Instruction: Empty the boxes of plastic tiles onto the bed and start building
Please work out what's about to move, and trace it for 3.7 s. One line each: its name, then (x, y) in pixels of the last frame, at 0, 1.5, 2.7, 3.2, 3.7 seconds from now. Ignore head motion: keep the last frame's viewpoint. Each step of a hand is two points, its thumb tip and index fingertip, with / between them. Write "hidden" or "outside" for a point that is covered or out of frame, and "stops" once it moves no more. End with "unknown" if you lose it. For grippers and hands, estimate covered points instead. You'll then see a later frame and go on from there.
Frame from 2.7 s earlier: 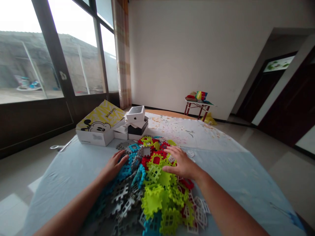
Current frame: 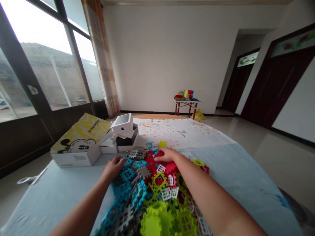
pile of colorful plastic tiles: (153, 191) (166, 201) (168, 198) (169, 197) (174, 187)
left hand: (124, 158)/(121, 158) (134, 183)/(131, 178) unknown
right hand: (156, 160)/(158, 152) (195, 168)/(194, 164) stops

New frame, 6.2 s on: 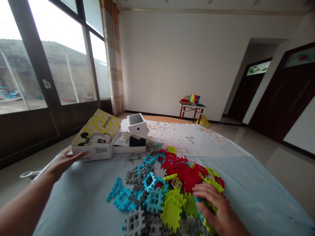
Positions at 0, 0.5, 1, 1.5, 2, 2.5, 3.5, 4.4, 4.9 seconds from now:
pile of colorful plastic tiles: (165, 191) (165, 191) (165, 191) (165, 191) (165, 191) (167, 192) (163, 187) (164, 189) (168, 200)
yellow Mickey Mouse box: hidden (106, 132) (114, 129) (126, 129) (129, 129) (133, 129) stops
white iPhone box lid: (137, 125) (142, 123) (149, 122) (158, 122) (161, 122) (164, 122) stops
black phone box base: (138, 142) (143, 140) (150, 138) (159, 137) (162, 137) (165, 137) stops
small white open box: (122, 143) (128, 141) (136, 139) (145, 137) (148, 137) (151, 137) stops
right hand: (198, 205)/(194, 197) (199, 206)/(194, 197) (198, 207)/(194, 199) (199, 208)/(194, 199) (201, 208)/(195, 198) (207, 205)/(202, 196) (172, 145)/(169, 144) (176, 150)/(178, 151) (170, 176)/(166, 166)

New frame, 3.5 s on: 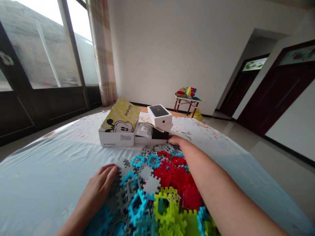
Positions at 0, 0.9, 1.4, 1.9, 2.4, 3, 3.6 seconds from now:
pile of colorful plastic tiles: (155, 193) (156, 196) (161, 214) (162, 214) (163, 214) (161, 224) (146, 227)
left hand: (115, 171)/(119, 169) (115, 171)/(120, 169) (116, 172)/(121, 170) (117, 177)/(120, 174) (121, 180)/(122, 174) (88, 167)/(99, 167) (112, 186)/(112, 178)
right hand: (167, 142)/(163, 141) (172, 150)/(174, 150) (165, 188)/(160, 173) (199, 178)/(197, 165) (186, 201)/(185, 171) outside/(174, 184) outside/(172, 183)

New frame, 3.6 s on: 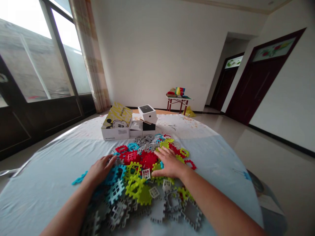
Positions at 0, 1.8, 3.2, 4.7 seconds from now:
pile of colorful plastic tiles: (140, 180) (138, 171) (133, 178) (130, 170)
small white window tile: hidden (190, 212) (193, 207) (201, 203)
left hand: (116, 158)/(116, 157) (114, 155)/(113, 155) (96, 155)/(99, 153) (98, 156)/(102, 157)

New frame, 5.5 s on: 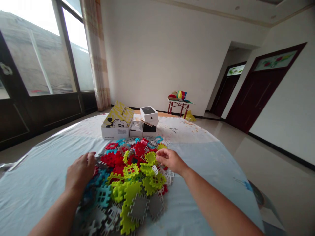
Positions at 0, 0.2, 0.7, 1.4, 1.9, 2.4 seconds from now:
small white window tile: (155, 170) (164, 192) stops
left hand: (92, 154)/(96, 155) (86, 154)/(87, 154) (91, 155)/(92, 156) (85, 154)/(85, 155) (83, 157)/(86, 158) (93, 159)/(90, 159)
right hand: (157, 158)/(156, 155) (161, 150)/(161, 145) (158, 156)/(156, 154) (152, 164)/(151, 161) (164, 154)/(162, 153) (171, 164)/(169, 163)

